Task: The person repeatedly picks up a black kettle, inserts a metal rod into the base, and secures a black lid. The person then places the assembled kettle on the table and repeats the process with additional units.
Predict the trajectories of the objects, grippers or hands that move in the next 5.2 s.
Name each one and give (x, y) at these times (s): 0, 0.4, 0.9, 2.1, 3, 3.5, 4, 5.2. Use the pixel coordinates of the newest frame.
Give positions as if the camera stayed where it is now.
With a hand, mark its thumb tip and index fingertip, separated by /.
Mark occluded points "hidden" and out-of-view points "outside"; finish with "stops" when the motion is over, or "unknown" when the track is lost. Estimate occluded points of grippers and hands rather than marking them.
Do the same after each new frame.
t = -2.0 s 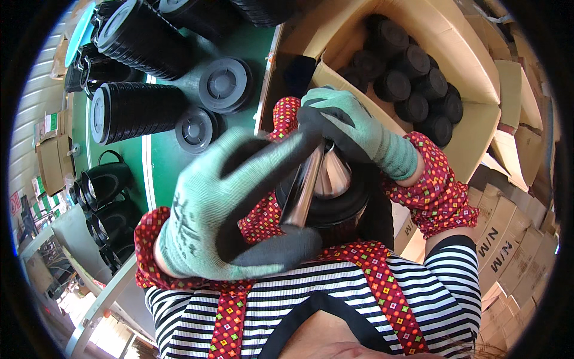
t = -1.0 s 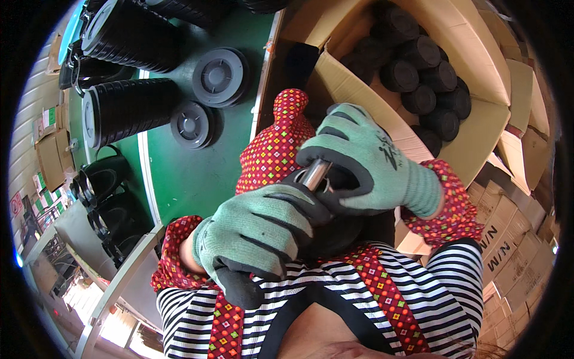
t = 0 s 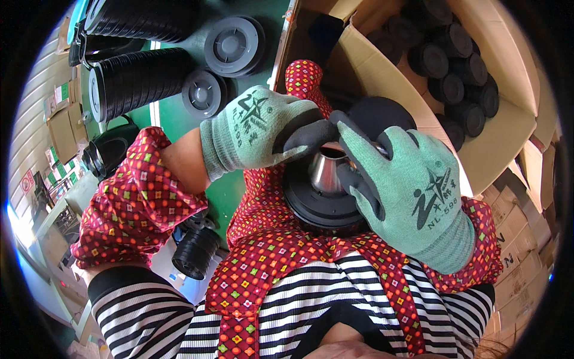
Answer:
metal T-handle rod tool: (332, 154) (334, 168) (331, 178) hidden hidden (340, 169) (332, 162) (216, 130)
glossy black kettle: (330, 228) (330, 228) (330, 228) hidden (368, 213) (359, 220) (350, 228) (329, 200)
round black lid: (323, 196) (328, 206) (327, 210) hidden hidden (323, 170) (346, 199) (331, 153)
left hand: (299, 154)/(318, 118) (305, 140)/(331, 95) (306, 162)/(313, 129) (408, 224)/(417, 202) (305, 271)/(334, 237) (263, 279)/(276, 259) (317, 212)/(309, 143) (216, 151)/(204, 142)
right hand: (356, 183)/(343, 121) (366, 178)/(350, 122) (361, 185)/(340, 137) (325, 152)/(300, 130) (337, 151)/(325, 121) (356, 204)/(346, 147) (339, 194)/(339, 136) (342, 195)/(347, 141)

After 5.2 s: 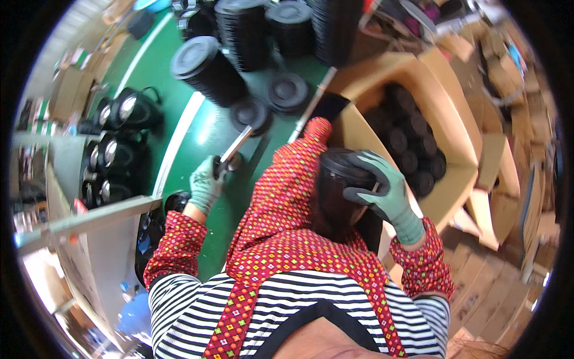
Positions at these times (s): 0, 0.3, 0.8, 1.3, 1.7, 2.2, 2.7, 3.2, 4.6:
glossy black kettle: (339, 197) (321, 139) (112, 65) (170, 38) (172, 30) stops
round black lid: (345, 165) (363, 100) hidden hidden hidden hidden hidden hidden hidden
glossy black kettle: (136, 109) (136, 109) (136, 109) (136, 109) (134, 104) (150, 119) (284, 178) (248, 184) (311, 215)
round black lid: (288, 92) (288, 92) (288, 92) (288, 92) (288, 92) (288, 92) (288, 92) (289, 92) (375, 224)
left hand: (225, 169)/(219, 157) (259, 212)/(232, 159) (112, 102)/(115, 93) (171, 35)/(164, 43) (153, 109)/(131, 104) (176, 154)/(162, 147) (235, 185)/(249, 153) (247, 197)/(257, 162) (279, 201)/(269, 143)
right hand: (347, 196)/(356, 159) (368, 103)/(355, 93) (265, 136)/(260, 127) (272, 148)/(267, 138) (272, 142)/(268, 135) (199, 125)/(218, 75) (343, 167)/(316, 150) (281, 109)/(279, 76) (371, 222)/(360, 164)

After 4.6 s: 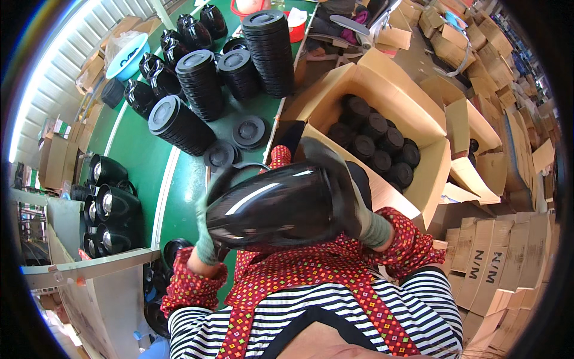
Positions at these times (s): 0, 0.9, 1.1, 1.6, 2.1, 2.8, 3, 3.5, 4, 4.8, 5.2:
metal T-handle rod tool: (209, 196) (209, 196) (209, 196) (209, 196) (209, 196) (209, 196) (208, 196) (291, 148) (298, 153) (309, 161) (308, 166)
glossy black kettle: (274, 206) (297, 216) (280, 207) (297, 200) (280, 214) (315, 208) (313, 212) (312, 181) (314, 193) (318, 210) (310, 213)
round black lid: (335, 199) (342, 200) (328, 201) (342, 194) (329, 209) (318, 170) (314, 180) (311, 179) (312, 183) (315, 190) (304, 202)
left hand: (253, 213)/(234, 168) (264, 213)/(260, 185) (274, 218)/(273, 183) (258, 189)/(260, 169) (265, 196)/(278, 186) (225, 215)/(206, 191) (209, 215)/(194, 197) (278, 173)/(278, 146) (341, 188)/(349, 168) (297, 191)/(297, 150) (291, 183)/(295, 165)
right hand: (327, 196)/(304, 156) (327, 184)/(318, 158) (325, 220)/(323, 156) (332, 170)/(320, 157) (326, 246)/(323, 194) (305, 174)/(297, 168) (302, 167)/(289, 164) (297, 147)/(284, 129) (298, 161)/(287, 161) (314, 190)/(315, 160) (314, 190)/(323, 157)

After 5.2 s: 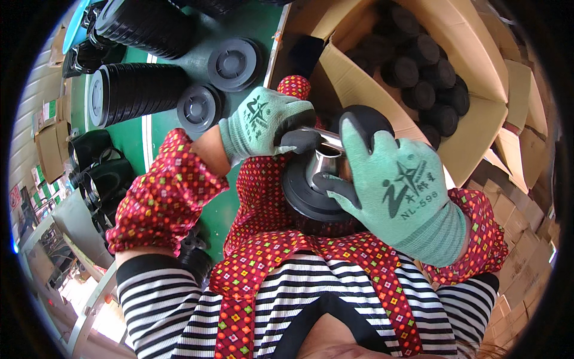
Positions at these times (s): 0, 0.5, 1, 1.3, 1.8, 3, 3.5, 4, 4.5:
metal T-handle rod tool: (327, 145) (227, 122) (170, 204) stops
glossy black kettle: (321, 224) (325, 202) (231, 158) (123, 176) (104, 68) stops
round black lid: (317, 190) (331, 158) (276, 81) hidden hidden hidden hidden hidden hidden
glossy black kettle: (90, 147) (90, 147) (90, 147) (90, 147) (90, 147) (126, 171) (213, 223) (202, 182) (202, 191)
round black lid: (233, 64) (233, 64) (233, 64) (233, 64) (233, 64) (233, 64) (233, 64) (246, 60) (224, 174)
left hand: (301, 150)/(308, 119) (216, 147)/(208, 145) (242, 229)/(194, 186) (136, 206)/(140, 189) (114, 68)/(120, 75) (154, 220)/(137, 217) (218, 208)/(218, 170) (208, 178)/(219, 146) (222, 180)/(234, 150)
right hand: (333, 182)/(354, 126) (338, 204)/(336, 147) (276, 62)/(255, 61) (206, 129)/(202, 119) (239, 146)/(233, 133) (121, 173)/(122, 124) (256, 210)/(236, 161) (252, 80)/(230, 47) (242, 207)/(220, 118)

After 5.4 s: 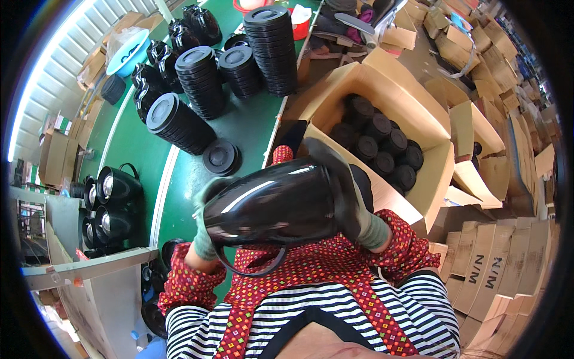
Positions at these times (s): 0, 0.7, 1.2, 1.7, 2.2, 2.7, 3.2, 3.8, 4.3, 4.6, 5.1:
metal T-handle rod tool: (192, 207) (192, 207) (192, 207) (192, 207) (226, 180) (314, 143) (314, 152) hidden hidden hidden (299, 173)
glossy black kettle: (274, 205) (272, 202) (289, 200) (317, 215) (312, 221) (324, 209) hidden hidden hidden hidden (305, 211)
round black lid: (339, 197) (332, 192) (336, 197) (315, 180) (311, 197) (320, 169) (301, 171) hidden hidden hidden (299, 191)
left hand: (251, 220)/(230, 182) (234, 198)/(246, 180) (258, 191)/(260, 163) (276, 261)/(285, 226) (210, 208)/(210, 186) (299, 184)/(303, 138) (372, 212)/(371, 190) (324, 186)/(316, 137) (333, 179)/(341, 142) (318, 177)/(304, 131) (277, 184)/(283, 171)
right hand: (333, 184)/(310, 143) (334, 186)/(327, 141) (326, 175)/(308, 164) (333, 153)/(327, 167) (325, 202)/(328, 191) (305, 162)/(295, 147) (306, 165)/(299, 162) (310, 186)/(288, 159) (305, 192)/(291, 162) (292, 190)/(281, 158) (300, 191)/(310, 163)

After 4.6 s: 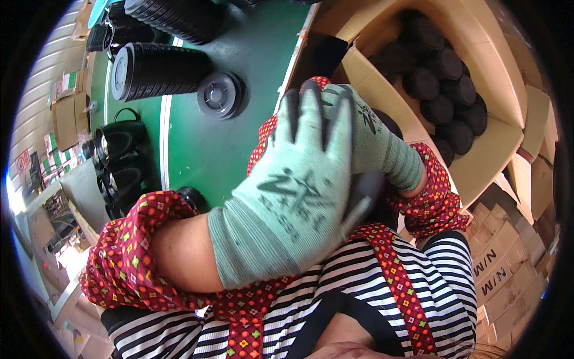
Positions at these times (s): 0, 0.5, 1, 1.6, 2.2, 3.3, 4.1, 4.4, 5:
metal T-handle rod tool: hidden (324, 150) (330, 138) (220, 142) (223, 147) (223, 147) (223, 147) (223, 147) hidden
glossy black kettle: hidden (320, 215) (320, 215) (313, 171) (95, 125) (114, 51) stops
round black lid: hidden (315, 188) (321, 174) (352, 103) hidden hidden hidden hidden hidden
glossy black kettle: (119, 140) (119, 140) (119, 140) (119, 140) (119, 140) (115, 124) (220, 191) (210, 206) (209, 178)
round black lid: (221, 95) (221, 95) (221, 95) (221, 95) (221, 95) (221, 95) (221, 95) (221, 95) (216, 108)
left hand: (349, 181)/(342, 94) (294, 146)/(307, 125) (304, 130)/(312, 110) (239, 166)/(205, 136) (114, 147)/(119, 140) (134, 119)/(118, 121) (196, 182)/(199, 147) (212, 192)/(230, 160) (201, 179)/(217, 155)
right hand: (314, 158)/(304, 109) (323, 172)/(347, 129) (331, 165)/(346, 111) (355, 131)/(365, 91) (259, 114)/(250, 96) (263, 122)/(256, 107) (278, 165)/(264, 127) (204, 175)/(210, 148) (213, 140)/(198, 78)

